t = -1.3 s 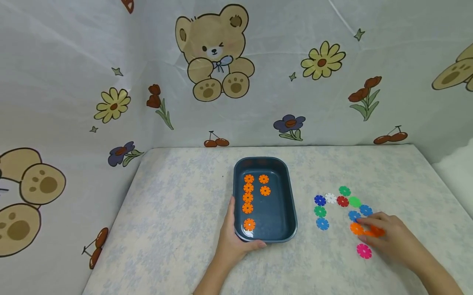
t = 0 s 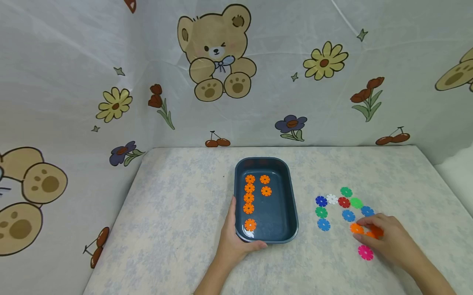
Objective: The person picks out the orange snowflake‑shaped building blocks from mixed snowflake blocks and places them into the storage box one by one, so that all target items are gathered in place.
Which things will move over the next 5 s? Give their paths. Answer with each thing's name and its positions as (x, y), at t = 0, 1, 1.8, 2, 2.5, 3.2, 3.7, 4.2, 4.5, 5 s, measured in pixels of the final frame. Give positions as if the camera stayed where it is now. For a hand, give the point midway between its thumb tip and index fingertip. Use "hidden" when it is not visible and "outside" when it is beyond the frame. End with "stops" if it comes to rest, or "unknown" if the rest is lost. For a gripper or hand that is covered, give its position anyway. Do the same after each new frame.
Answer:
orange snowflake block: (357, 229) (355, 231) (303, 201) (290, 198) (276, 195) (271, 199) (267, 201) stops
right hand: (360, 235) (358, 236) (307, 206) (295, 202) (279, 199) (274, 201) (272, 207) (272, 209) (277, 194) (367, 224)

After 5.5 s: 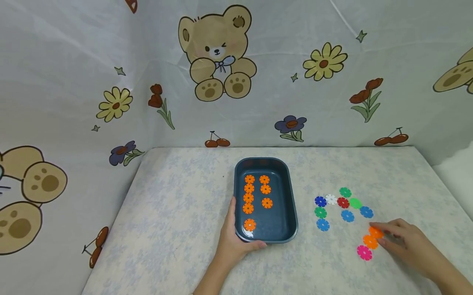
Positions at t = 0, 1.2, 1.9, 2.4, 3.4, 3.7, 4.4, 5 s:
orange snowflake block: (376, 233) (365, 221) (294, 206) (271, 210) (266, 210) stops
right hand: (379, 238) (366, 225) (295, 210) (273, 214) (268, 216) (267, 210) (353, 227) (373, 247)

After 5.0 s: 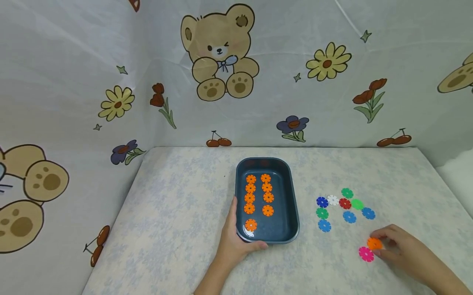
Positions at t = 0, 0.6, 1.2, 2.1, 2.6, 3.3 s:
orange snowflake block: (375, 244) (374, 243) (317, 218) (274, 225) stops
right hand: (375, 248) (376, 247) (320, 222) (276, 229) (275, 232) (276, 235)

